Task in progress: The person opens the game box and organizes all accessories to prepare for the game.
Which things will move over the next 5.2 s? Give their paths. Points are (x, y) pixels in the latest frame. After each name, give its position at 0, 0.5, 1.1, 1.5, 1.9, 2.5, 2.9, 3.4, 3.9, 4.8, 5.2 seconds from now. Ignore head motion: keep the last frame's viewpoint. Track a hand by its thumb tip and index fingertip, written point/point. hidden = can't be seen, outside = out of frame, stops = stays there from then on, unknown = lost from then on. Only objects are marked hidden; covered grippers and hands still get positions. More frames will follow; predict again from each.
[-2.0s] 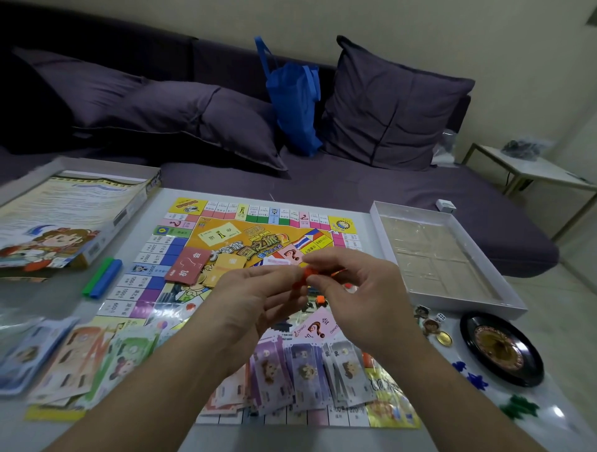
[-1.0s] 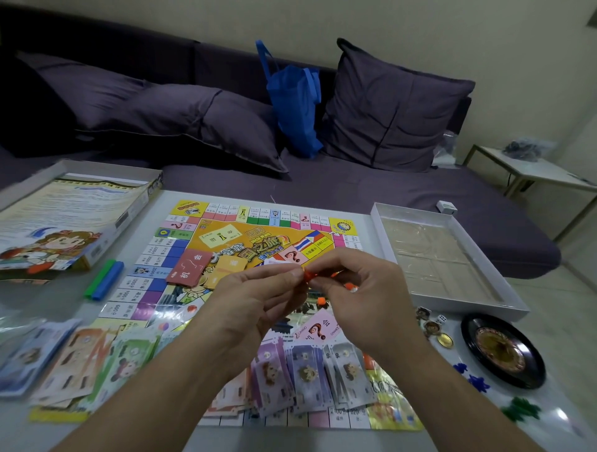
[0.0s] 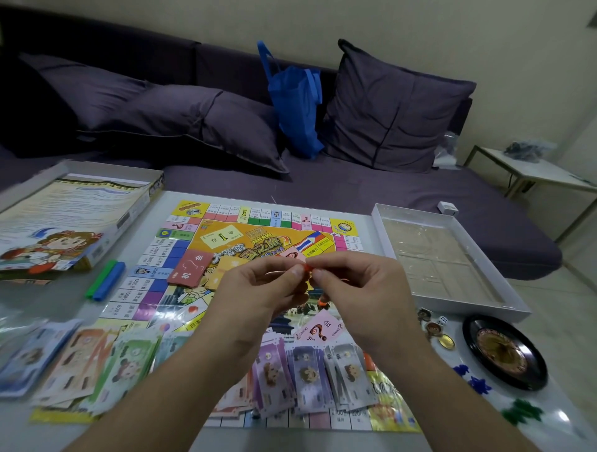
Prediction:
stack of red plastic houses: (305, 274) (309, 273) (312, 282) (308, 284) (304, 287) (304, 295) (300, 289) (294, 282) (288, 275) (289, 268) (292, 271)
small red plastic house: hidden hidden hidden hidden hidden hidden hidden (344, 282) (300, 268) (303, 269) (312, 267)
left hand: (299, 274)/(304, 269) (303, 277)/(310, 274) (305, 291)/(305, 282) (302, 290)/(305, 285) (300, 287)/(302, 282) (302, 292)/(309, 283) (288, 280)/(294, 276) (281, 283)/(289, 275) (282, 280)/(286, 272) (285, 277)/(289, 266) (287, 280)/(291, 272)
right hand: (316, 273)/(310, 259) (313, 276)/(310, 265) (314, 287)/(316, 284) (310, 288)/(306, 269) (314, 286)/(305, 268) (316, 285)/(306, 257) (358, 290)/(354, 285) (353, 292)/(345, 289) (303, 271)/(301, 268) (306, 277)/(305, 258) (308, 276)/(307, 260)

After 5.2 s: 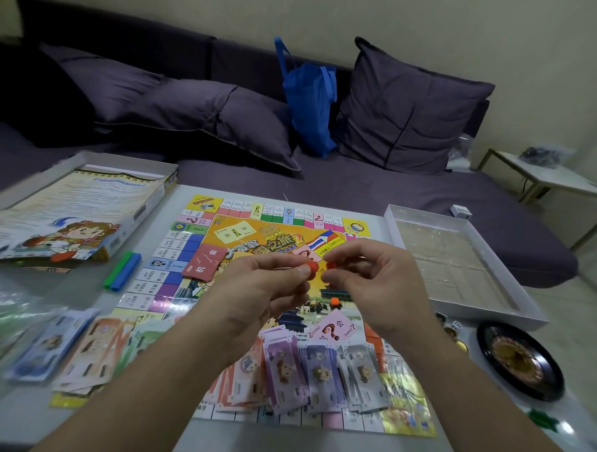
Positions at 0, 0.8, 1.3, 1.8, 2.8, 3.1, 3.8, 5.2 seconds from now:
stack of red plastic houses: (311, 269) (308, 294) (306, 284) (281, 294) (277, 293) (276, 295) (299, 279) (308, 274)
small red plastic house: (331, 267) (314, 293) (311, 284) hidden hidden hidden hidden hidden
small red plastic house: hidden hidden hidden hidden (362, 283) (359, 289) (308, 273) (316, 272)
left hand: (306, 278)/(309, 271) (305, 294)/(307, 292) (303, 289)/(306, 285) (283, 289)/(297, 287) (283, 285)/(296, 287) (283, 286)/(296, 286) (302, 277)/(308, 287) (314, 282)/(321, 288)
right hand: (326, 275)/(327, 259) (318, 296)/(311, 282) (312, 290)/(310, 272) (358, 288)/(353, 262) (364, 296)/(361, 277) (357, 290)/(355, 288) (308, 285)/(304, 269) (316, 280)/(308, 270)

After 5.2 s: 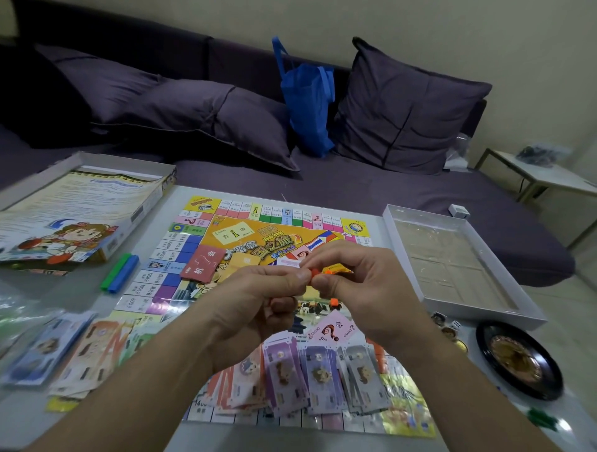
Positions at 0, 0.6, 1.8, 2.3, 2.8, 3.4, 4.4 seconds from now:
stack of red plastic houses: (308, 275) (298, 279) (300, 276) (310, 270) (304, 269) (287, 277) (281, 286)
small red plastic house: (315, 273) (314, 282) (313, 263) (314, 259) hidden hidden hidden
left hand: (314, 284)/(320, 289) (315, 290)/(316, 296) (296, 279)/(320, 277) (305, 281)/(316, 266) (301, 271)/(310, 260) (291, 266)/(299, 268) (288, 277)/(301, 279)
right hand: (316, 281)/(307, 271) (307, 294)/(299, 273) (320, 263)/(316, 253) (321, 259)/(317, 249) (299, 292)/(302, 243) (322, 283)/(320, 232) (347, 272)/(338, 269)

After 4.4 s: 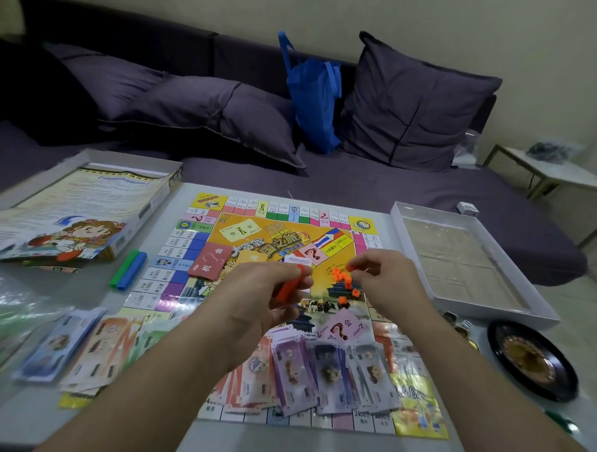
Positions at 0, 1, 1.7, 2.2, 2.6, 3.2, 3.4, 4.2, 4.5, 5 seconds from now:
stack of red plastic houses: (290, 284) (292, 278) (299, 273) (289, 275) (292, 277) (285, 289) (289, 287) (290, 279) (291, 278) (315, 265)
small red plastic house: hidden (312, 262) (310, 268) (306, 258) (309, 262) (313, 264) (315, 265) (316, 257) stops
left hand: (298, 275)/(310, 277) (311, 260)/(317, 277) (309, 262)/(294, 275) (308, 253)/(311, 264) (308, 258)/(314, 269) (312, 262)/(311, 270) (312, 259)/(311, 273) (315, 263)/(304, 274) (317, 264)/(315, 276) (306, 264)/(322, 284)
right hand: (357, 270)/(347, 267) (319, 264)/(312, 255) (310, 275)/(308, 251) (306, 264)/(309, 254) (308, 268)/(306, 251) (311, 269)/(308, 261) (314, 268)/(313, 266) (315, 265)/(309, 248) (326, 255)/(319, 243) (326, 259)/(326, 251)

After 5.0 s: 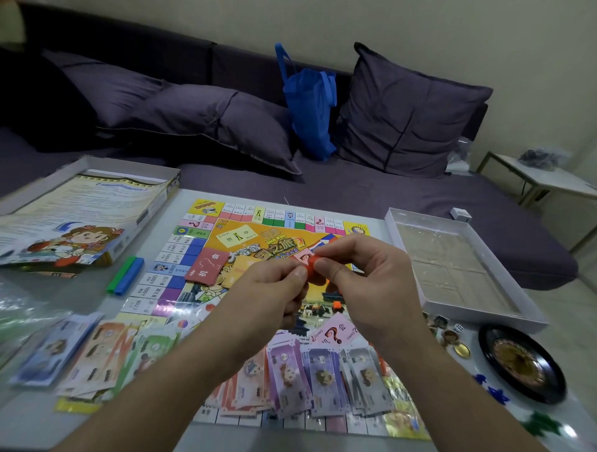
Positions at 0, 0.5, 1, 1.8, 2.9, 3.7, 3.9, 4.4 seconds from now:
stack of red plastic houses: (308, 269) (301, 269) (298, 269) (295, 268) (283, 281) (281, 265) (264, 282) hidden
left hand: (299, 269)/(314, 288) (298, 266)/(317, 277) (295, 249)/(306, 268) (290, 266)/(308, 276) (299, 277)/(303, 278) (280, 261)/(301, 269) (265, 266)/(284, 269) (157, 250)/(161, 271)
right hand: (319, 264)/(319, 256) (312, 269)/(309, 256) (321, 278)/(307, 234) (341, 286)/(337, 287) (304, 287)/(303, 269) (272, 295)/(279, 244) (250, 314)/(261, 247) (156, 306)/(171, 272)

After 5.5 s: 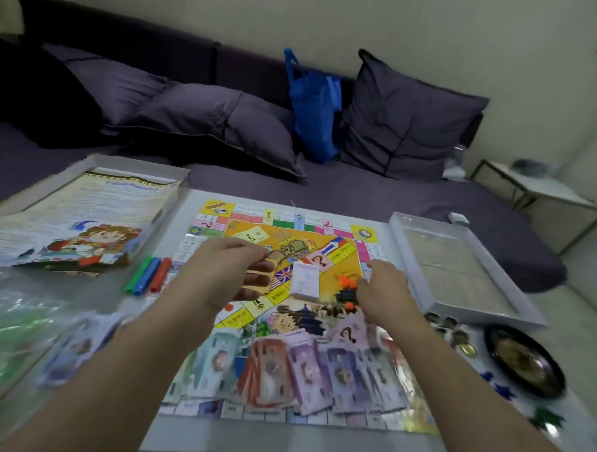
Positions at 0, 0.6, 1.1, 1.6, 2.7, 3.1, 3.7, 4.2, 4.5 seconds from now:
handful of orange plastic houses: hidden hidden hidden (302, 308) (298, 304) (302, 300) (293, 292) (283, 288) (289, 284)
left hand: (260, 251)/(266, 258) (328, 286)/(340, 287) (319, 286)/(331, 290) (309, 279)/(327, 286) (315, 287)/(336, 291) (316, 281)/(330, 293) (308, 286)/(325, 291) (298, 281)/(317, 286) (308, 270)/(315, 284)
right hand: (361, 281)/(368, 267) (364, 288)/(368, 285) (378, 261)/(373, 283) (330, 271)/(315, 281) (331, 274)/(327, 273) (322, 271)/(323, 279) (299, 298)/(305, 296) (294, 299)/(290, 297) (324, 272)/(330, 270)

